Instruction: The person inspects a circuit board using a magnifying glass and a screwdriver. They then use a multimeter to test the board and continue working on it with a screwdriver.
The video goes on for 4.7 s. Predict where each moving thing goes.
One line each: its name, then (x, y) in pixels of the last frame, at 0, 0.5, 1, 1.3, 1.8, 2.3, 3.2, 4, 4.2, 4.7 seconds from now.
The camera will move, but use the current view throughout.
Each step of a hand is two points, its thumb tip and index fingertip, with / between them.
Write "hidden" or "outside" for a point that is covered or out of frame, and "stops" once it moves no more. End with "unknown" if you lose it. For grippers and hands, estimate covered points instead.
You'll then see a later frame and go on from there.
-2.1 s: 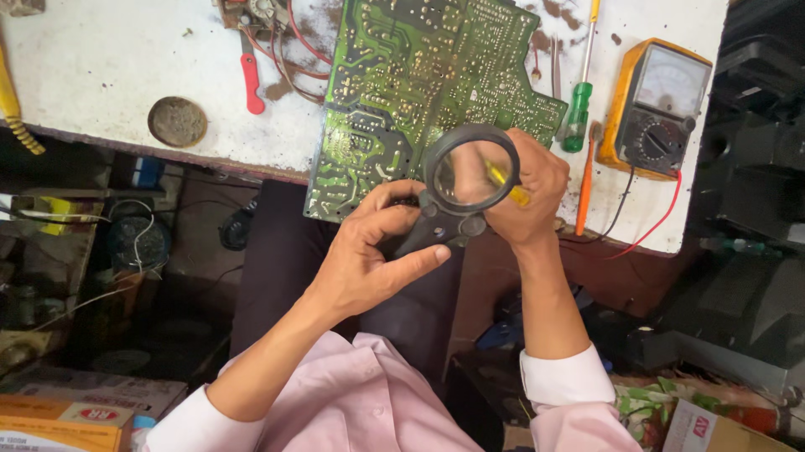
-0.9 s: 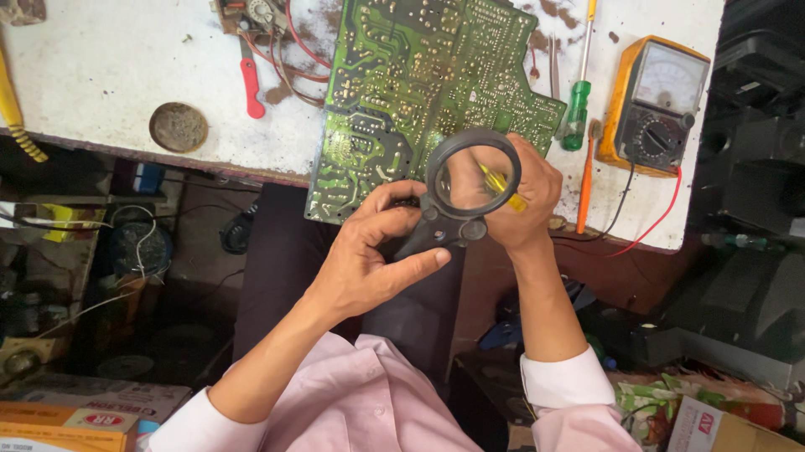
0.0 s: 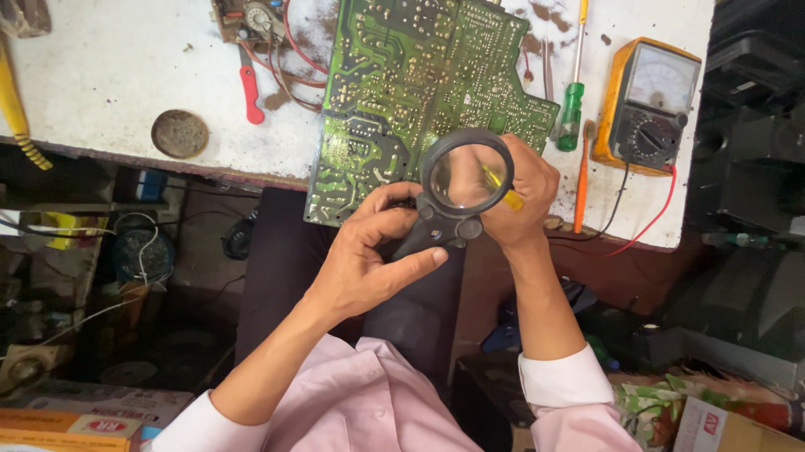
black magnifying glass: (453, 200) (452, 200) (450, 200) (449, 198) (448, 200) (449, 199) (449, 199) (451, 201) (452, 202) (297, 167)
small yellow screwdriver: (499, 186) (498, 187) (492, 190) (490, 190) (488, 189) (487, 188) (490, 189) (493, 189) (495, 188) (672, 233)
left hand: (437, 263)/(432, 235) (439, 263)/(432, 235) (437, 262)/(432, 234) (437, 260)/(430, 233) (434, 260)/(430, 232) (435, 261)/(428, 234) (435, 260)/(430, 230) (437, 262)/(431, 231) (434, 264)/(431, 231) (326, 230)/(325, 212)
right hand: (463, 162)/(475, 149) (453, 169)/(472, 147) (455, 162)/(465, 147) (450, 160)/(458, 148) (447, 170)/(458, 149) (446, 171)/(459, 148) (454, 160)/(463, 148) (454, 166)/(464, 153) (452, 165)/(464, 151) (652, 217)/(641, 207)

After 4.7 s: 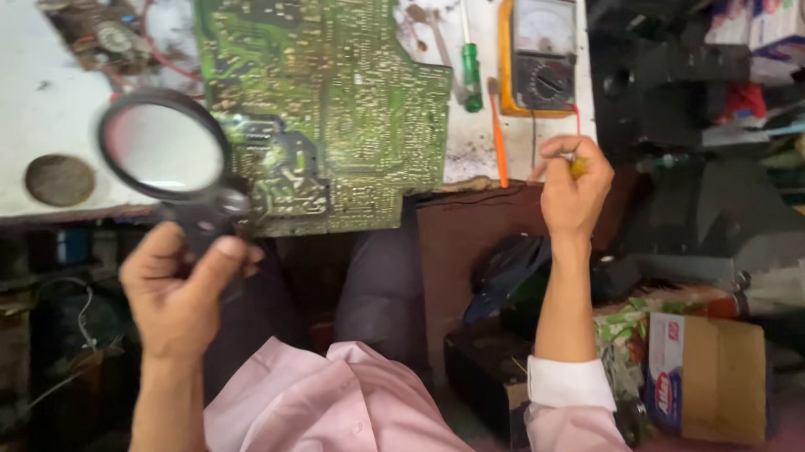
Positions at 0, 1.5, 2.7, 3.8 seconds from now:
black magnifying glass: (184, 182) (150, 181) (154, 190) (197, 69)
small yellow screwdriver: (576, 164) (401, 178) (414, 188) (448, 30)
orange toothbrush: (498, 136) (368, 129) (373, 154) (427, 25)
green circuit board: (321, 107) (329, 100) (331, 102) (313, 42)
left hand: (236, 240)/(231, 223) (246, 221)/(212, 209) (249, 221)/(218, 212) (246, 128)/(179, 93)
right hand: (556, 154)/(546, 147) (382, 157)/(392, 157) (382, 173)/(390, 173) (423, 32)/(429, 38)

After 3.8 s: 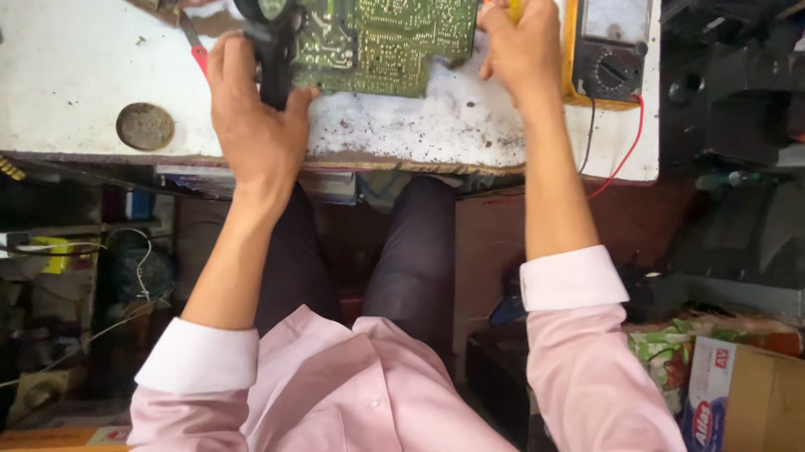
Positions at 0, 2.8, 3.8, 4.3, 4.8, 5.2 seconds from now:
black magnifying glass: (272, 31) hidden (95, 41) stops
small yellow screwdriver: (514, 9) (659, 144) (476, 77) stops
orange toothbrush: (492, 6) (489, 40) stops
green circuit board: (377, 19) outside stops
right hand: (487, 13)/(492, 19) (640, 148)/(649, 139) (610, 156)/(655, 152) (518, 197)/(522, 196) (475, 262)/(476, 272) (594, 275)/(601, 259)

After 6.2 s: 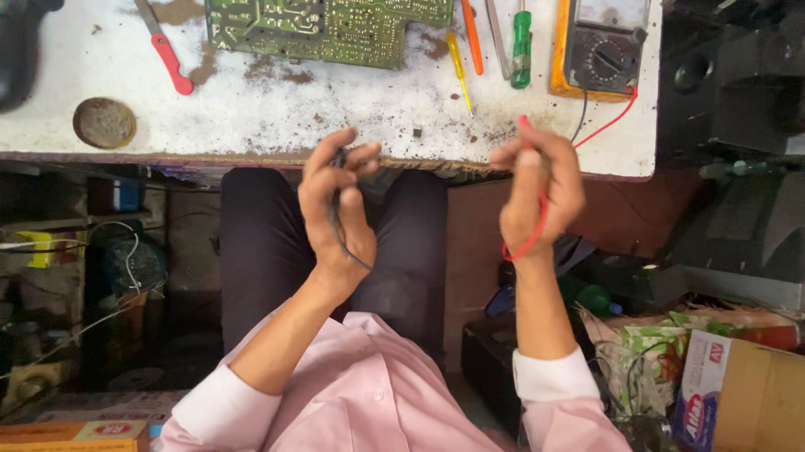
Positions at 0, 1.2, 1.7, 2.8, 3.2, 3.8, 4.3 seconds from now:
red multimeter probe: (531, 144) (484, 140) (484, 149) (465, 165) (466, 166) (459, 171) (459, 170)
black multimeter probe: (340, 169) (384, 140) (394, 138) (395, 133) (395, 133) (387, 137) (384, 139)
left hand: (353, 187)/(350, 172) (390, 148)/(406, 126) (377, 140)/(415, 137) (378, 131)/(414, 135) (386, 140)/(412, 137) (385, 148)/(413, 137) (370, 151)/(409, 139)
right hand: (523, 150)/(512, 137) (464, 134)/(464, 120) (467, 142)/(464, 133) (444, 153)/(447, 151) (445, 153)/(448, 151) (438, 156)/(443, 158) (436, 159)/(441, 156)

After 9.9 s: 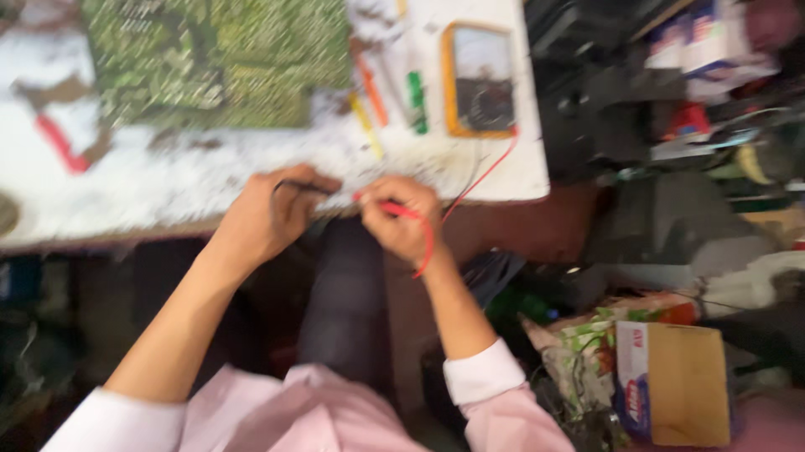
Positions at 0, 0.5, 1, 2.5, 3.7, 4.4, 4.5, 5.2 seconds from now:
red multimeter probe: (389, 207) (387, 206) (383, 209) (385, 214) stops
left hand: (306, 198)/(331, 185) (301, 193)/(331, 186) (302, 198)/(330, 186) (305, 191)/(330, 185) (290, 197)/(329, 186) (293, 194)/(330, 185) (293, 196)/(330, 186) (300, 180)/(331, 184)
right hand: (364, 196)/(367, 202) (366, 196)/(368, 195) (362, 199)/(365, 200) (364, 204)/(367, 203) (352, 210)/(353, 203) (353, 209)/(355, 203) (354, 209)/(356, 205) (360, 204)/(362, 203)

